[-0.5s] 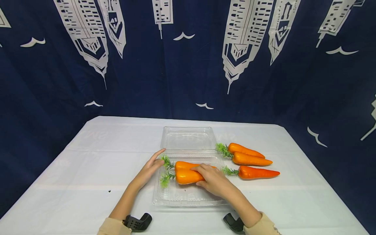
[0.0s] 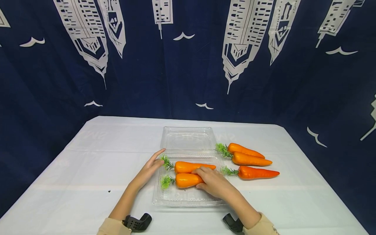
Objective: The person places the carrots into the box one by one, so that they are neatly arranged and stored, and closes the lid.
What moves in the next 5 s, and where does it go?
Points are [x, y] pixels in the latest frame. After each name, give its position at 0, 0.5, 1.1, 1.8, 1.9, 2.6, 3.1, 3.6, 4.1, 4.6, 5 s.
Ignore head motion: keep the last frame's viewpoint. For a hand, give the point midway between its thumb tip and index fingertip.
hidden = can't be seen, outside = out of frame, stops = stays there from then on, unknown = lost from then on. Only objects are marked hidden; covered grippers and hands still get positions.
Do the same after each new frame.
right hand: [198, 180] [200, 180] [202, 178] [204, 174] [204, 173] [205, 170] [207, 166] [211, 164] [218, 164] [229, 165] [240, 168]

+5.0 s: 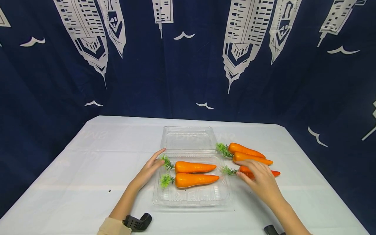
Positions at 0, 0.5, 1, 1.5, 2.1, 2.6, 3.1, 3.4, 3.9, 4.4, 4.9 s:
right hand: [241, 168] [250, 169] [256, 168] [258, 168] [257, 170] [256, 170] [256, 172] [256, 173] [255, 175] stops

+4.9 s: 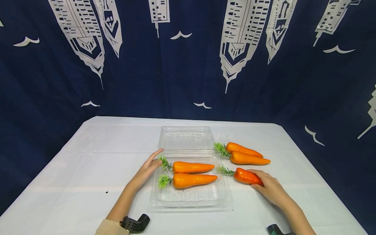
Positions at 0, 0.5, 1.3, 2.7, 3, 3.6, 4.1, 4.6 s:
red-orange carrot with green top: [252, 178] [253, 178] [255, 170] [258, 163] [257, 162] [250, 163] [239, 166] [228, 170]
right hand: [253, 178] [254, 177] [259, 171] [262, 165] [261, 164] [254, 165] [244, 167] [231, 170]

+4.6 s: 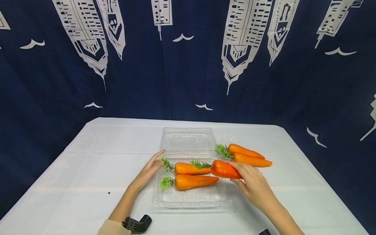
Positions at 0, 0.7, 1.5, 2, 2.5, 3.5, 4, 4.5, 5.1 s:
red-orange carrot with green top: [229, 171] [210, 179] [196, 187] [194, 189] [194, 189] [195, 194] stops
right hand: [233, 171] [216, 179] [200, 186] [198, 188] [196, 189] [198, 193] [198, 194] [198, 195] [204, 190]

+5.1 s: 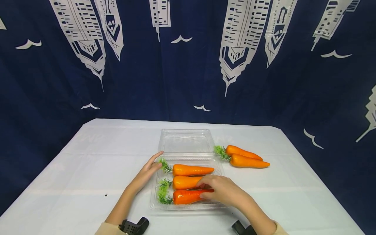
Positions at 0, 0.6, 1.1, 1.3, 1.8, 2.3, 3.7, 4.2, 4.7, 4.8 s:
right hand: [202, 192] [211, 182] [219, 172] [223, 169] [241, 157] [253, 153] [258, 154] [256, 157] [253, 160] [253, 161]

